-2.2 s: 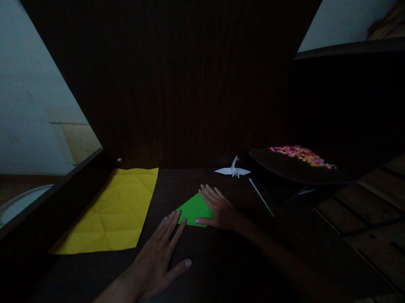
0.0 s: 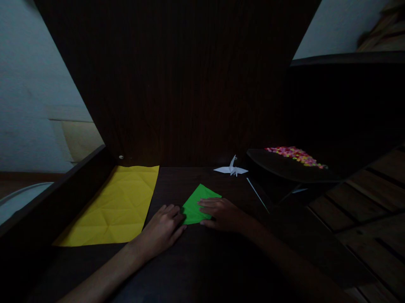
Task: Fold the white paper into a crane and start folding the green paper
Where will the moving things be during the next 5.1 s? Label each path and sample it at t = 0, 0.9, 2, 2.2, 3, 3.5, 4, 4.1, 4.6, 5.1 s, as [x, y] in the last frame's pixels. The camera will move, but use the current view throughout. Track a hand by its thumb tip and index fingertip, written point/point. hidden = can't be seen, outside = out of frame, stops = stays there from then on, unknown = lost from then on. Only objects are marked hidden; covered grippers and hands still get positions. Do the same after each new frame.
left hand: [186, 224]/[184, 224] [182, 216]/[189, 202] [183, 217]/[190, 211] [183, 217]/[190, 210] [184, 220]/[192, 201] [183, 221]/[194, 216] [180, 212]/[184, 200] [181, 213]/[186, 206] [180, 217]/[189, 208] [187, 224]/[195, 212]
right hand: [203, 225]/[198, 213] [202, 203]/[198, 193] [198, 211]/[193, 203] [198, 212]/[192, 202] [202, 209]/[198, 207] [208, 214]/[200, 205] [204, 213]/[197, 208] [200, 218]/[195, 212] [197, 223]/[193, 215] [202, 216]/[204, 215]

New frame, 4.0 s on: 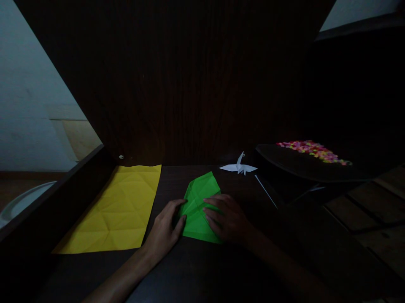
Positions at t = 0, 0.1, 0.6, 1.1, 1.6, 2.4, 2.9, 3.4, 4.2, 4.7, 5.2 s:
green origami paper: [202, 208] [202, 210] [204, 213] [206, 210] [214, 206] [210, 213] [211, 212] [209, 216] [209, 213] stops
left hand: [184, 216]/[187, 203] [184, 217]/[190, 210] [184, 221]/[194, 211] [191, 229]/[200, 216] [198, 248]/[204, 219] [198, 253]/[200, 216] unknown
right hand: [210, 217]/[202, 213] [206, 223]/[200, 217] [202, 228]/[198, 219] [208, 221]/[209, 219] [182, 232]/[179, 206] [203, 196]/[199, 183] [204, 188]/[203, 175] [198, 208]/[189, 194] [203, 203]/[195, 190] [203, 198]/[199, 181] [203, 199]/[199, 182]

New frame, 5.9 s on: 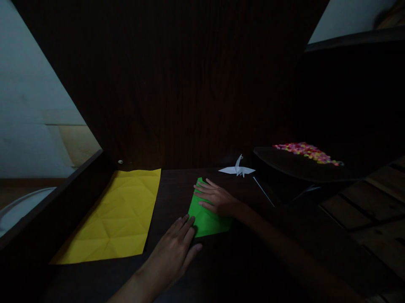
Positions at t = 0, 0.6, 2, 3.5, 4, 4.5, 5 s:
green origami paper: [206, 215] [198, 213] [196, 212] [193, 213] stops
left hand: [199, 246]/[199, 229] [193, 236]/[200, 225] [193, 238]/[198, 218] [194, 241]/[197, 219] [194, 243]/[197, 220] [192, 242]/[190, 224] [174, 236]/[185, 230]
right hand: [200, 204]/[192, 195] [203, 221]/[196, 220] [204, 234]/[196, 221] [204, 233]/[196, 221] [203, 233]/[195, 221] [203, 236]/[189, 225] [202, 238]/[188, 230]

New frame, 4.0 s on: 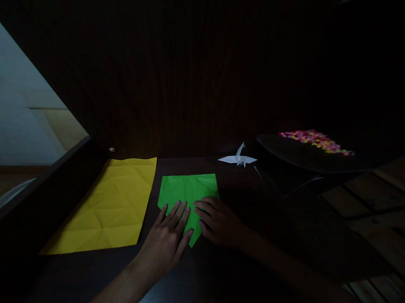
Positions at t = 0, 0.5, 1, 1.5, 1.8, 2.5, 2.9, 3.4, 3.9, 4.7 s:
left hand: [191, 233]/[194, 210] [188, 233]/[187, 214] [169, 227]/[181, 221] [169, 224]/[186, 219] [177, 220]/[184, 219] [179, 216]/[192, 208] [179, 219]/[185, 220] [183, 215]/[192, 203] [185, 218]/[191, 214] [186, 224]/[190, 207]
right hand: [200, 223]/[192, 212] [199, 226]/[186, 215] [199, 228]/[184, 220] [199, 228]/[184, 220] [199, 227]/[185, 224] [198, 227]/[185, 221] [198, 228]/[185, 222] [199, 228]/[184, 224] [200, 229]/[187, 223] [201, 230]/[188, 221]

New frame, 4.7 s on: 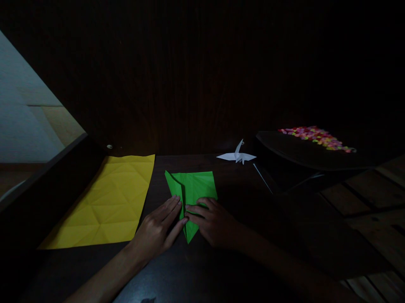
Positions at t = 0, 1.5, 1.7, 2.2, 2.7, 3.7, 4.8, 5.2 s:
left hand: [182, 221]/[186, 204] [180, 219]/[186, 205] [180, 218]/[187, 204] [178, 218]/[187, 204] [181, 222]/[190, 206] [183, 226]/[189, 206] [185, 229]/[188, 202] [182, 222]/[189, 201]
right hand: [197, 227]/[185, 218] [194, 229]/[184, 219] [195, 228]/[184, 218] [194, 228]/[183, 218] [197, 224]/[184, 218] [197, 223]/[186, 212] [199, 227]/[184, 221] [196, 230]/[184, 226]

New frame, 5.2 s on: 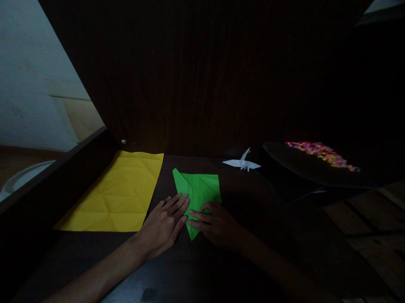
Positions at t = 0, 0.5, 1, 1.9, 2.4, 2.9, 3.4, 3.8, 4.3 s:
left hand: [187, 219]/[194, 201] [186, 212]/[192, 200] [189, 223]/[190, 198] [181, 195]/[185, 182] [185, 201]/[183, 189] [189, 221]/[189, 197] [191, 227]/[197, 208] [190, 227]/[199, 214] [191, 228]/[198, 216]
right hand: [199, 229]/[188, 224] [198, 231]/[187, 230] [195, 252]/[186, 244] [196, 267]/[185, 248] [195, 271]/[185, 248] [197, 261]/[188, 249] [204, 231]/[196, 222] [205, 223]/[200, 222] [200, 218]/[199, 220]

